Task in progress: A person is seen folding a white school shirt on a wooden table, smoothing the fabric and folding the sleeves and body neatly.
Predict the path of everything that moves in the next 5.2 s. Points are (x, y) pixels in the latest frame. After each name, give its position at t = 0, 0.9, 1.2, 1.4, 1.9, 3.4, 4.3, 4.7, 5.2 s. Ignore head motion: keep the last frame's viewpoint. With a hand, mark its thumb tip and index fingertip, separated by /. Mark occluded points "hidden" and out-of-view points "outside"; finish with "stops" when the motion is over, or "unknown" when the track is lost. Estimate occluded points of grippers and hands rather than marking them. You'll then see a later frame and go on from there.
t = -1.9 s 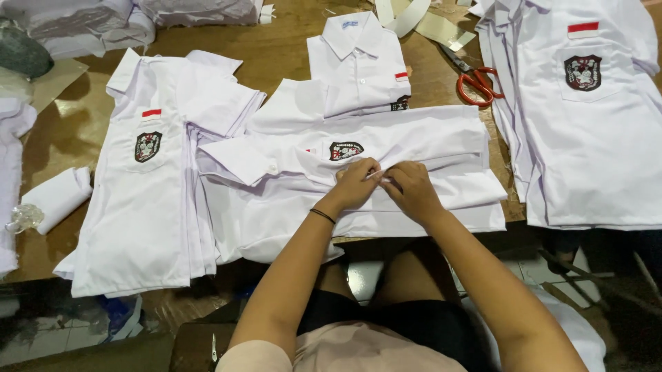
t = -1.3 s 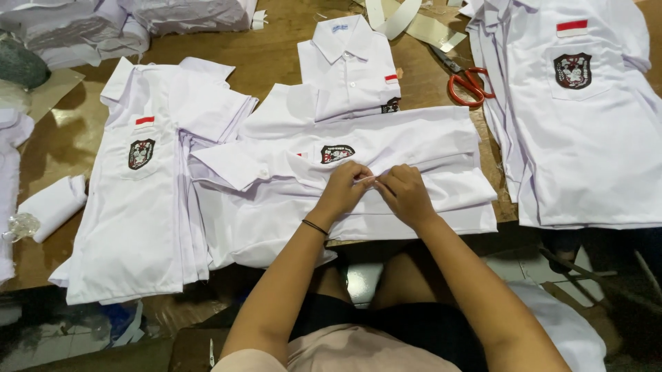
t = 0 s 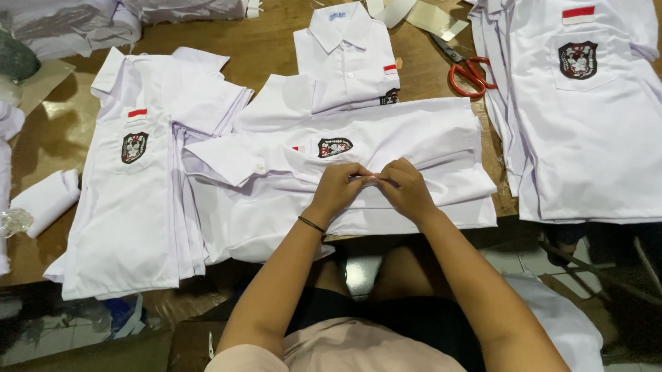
left hand: (374, 180)/(372, 176) (374, 178)/(372, 169) (399, 172)/(399, 157) (397, 167)/(405, 162) (423, 157)/(421, 155) (425, 169)/(423, 169) (425, 176)/(422, 176) (420, 174)/(420, 176) (421, 172)/(420, 175)
right hand: (372, 178)/(380, 184) (379, 178)/(389, 166) (415, 176)/(426, 168) (425, 178)/(426, 173) (427, 173)/(429, 167) (426, 175)/(435, 150) (427, 175)/(432, 180) stops

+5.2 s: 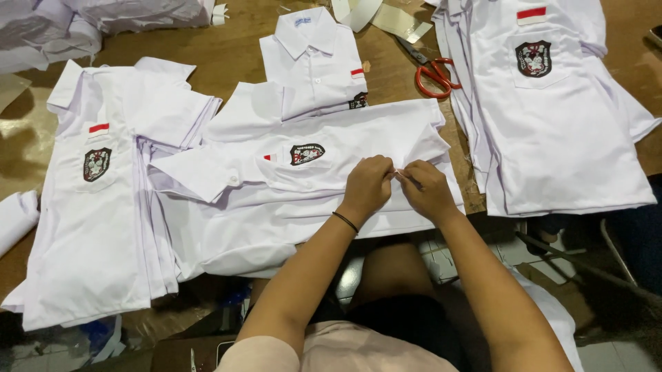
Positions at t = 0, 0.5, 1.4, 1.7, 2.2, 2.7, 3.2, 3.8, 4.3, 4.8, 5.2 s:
white short-sleeved school shirt with badge: (311, 182) (311, 181) (310, 178) (313, 177) (309, 179) (303, 180) (307, 180) (313, 194) (322, 192) (330, 190) (313, 138)
left hand: (391, 172)/(390, 176) (385, 171)/(392, 176) (365, 209)/(370, 189) (300, 208)/(307, 198) (197, 203)/(189, 186) (179, 220)/(151, 204) (195, 249)/(187, 234) (195, 281)/(205, 287) (201, 148)/(184, 139) (217, 129)/(213, 132) (159, 75)/(150, 71)
right hand: (399, 175)/(401, 178) (395, 174)/(399, 174) (447, 130)/(462, 134) (443, 141)/(448, 149) (456, 118)/(462, 126) (461, 123)/(471, 120) (453, 189)/(460, 192) (476, 226)/(474, 195) (442, 115)/(453, 108) (437, 100)/(441, 96) (435, 32)/(448, 19)

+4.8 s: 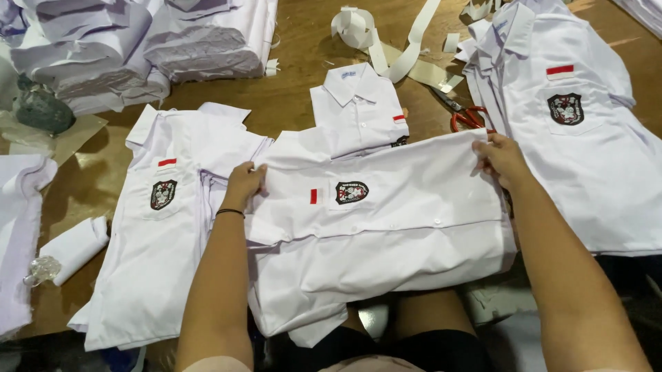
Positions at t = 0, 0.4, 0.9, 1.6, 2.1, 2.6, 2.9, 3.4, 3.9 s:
white short-sleeved school shirt with badge: (370, 227) (359, 178) (349, 182) (350, 183) (351, 183) (350, 179) (348, 182) stops
left hand: (268, 168)/(262, 170) (228, 122)/(220, 118) (352, 219)/(350, 197) (301, 222)/(289, 203) (297, 220)/(286, 202) (293, 221)/(284, 201) stops
right hand: (473, 146)/(476, 142) (473, 89)/(484, 79) (353, 218)/(350, 201) (443, 199)/(453, 180) (324, 227)/(327, 199) (351, 214)/(355, 188) (411, 203)/(418, 181) (435, 198)/(447, 179) (433, 197)/(446, 178)

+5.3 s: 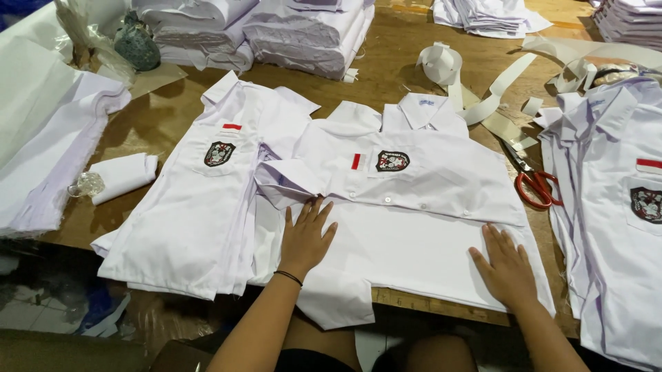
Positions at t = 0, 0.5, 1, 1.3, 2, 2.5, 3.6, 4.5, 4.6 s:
left hand: (334, 225)/(331, 203) (335, 225)/(331, 203) (336, 223)/(331, 205) (336, 223)/(331, 204) (339, 223)/(333, 204) (341, 225)/(335, 205) (469, 253)/(465, 231) (361, 228)/(357, 209) (356, 229)/(356, 211)
right hand: (473, 251)/(485, 226) (433, 243)/(443, 222) (363, 241)/(374, 218) (411, 242)/(423, 221) (464, 243)/(480, 227) (468, 243)/(483, 227) (473, 244)/(484, 228) (369, 235)/(377, 215) (355, 227)/(358, 209)

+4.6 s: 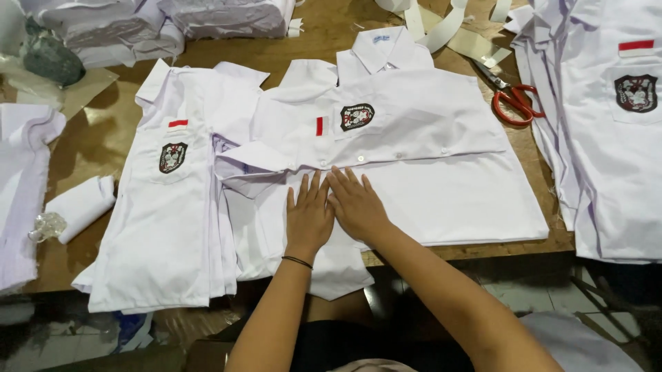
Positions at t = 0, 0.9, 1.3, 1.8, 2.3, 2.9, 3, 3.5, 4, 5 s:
left hand: (332, 199)/(328, 179) (335, 196)/(328, 176) (336, 195)/(327, 176) (334, 195)/(326, 176) (335, 196)/(327, 176) (299, 206)/(289, 185) (295, 206)/(285, 186) (371, 202)/(366, 180) (326, 200)/(316, 180) (314, 203)/(304, 182)
right hand: (329, 196)/(330, 176) (439, 186)/(450, 163) (445, 182)/(461, 158) (346, 201)/(351, 176) (451, 183)/(466, 162) (470, 180)/(486, 161) (472, 182)/(487, 160) (373, 197)/(376, 175) (450, 189)/(462, 167) (332, 206)/(338, 180)

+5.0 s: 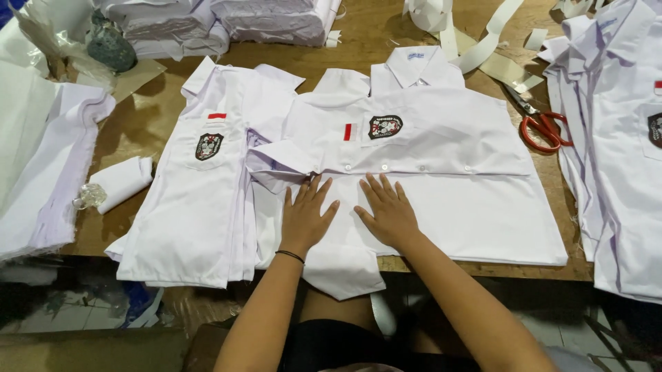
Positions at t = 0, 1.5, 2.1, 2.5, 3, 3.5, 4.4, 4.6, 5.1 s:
right hand: (354, 208)/(362, 184) (348, 212)/(353, 188) (483, 204)/(497, 182) (474, 205)/(495, 185) (350, 215)/(355, 190) (442, 204)/(451, 182) (382, 218)/(389, 191) (381, 218)/(387, 193) (471, 211)/(480, 189)

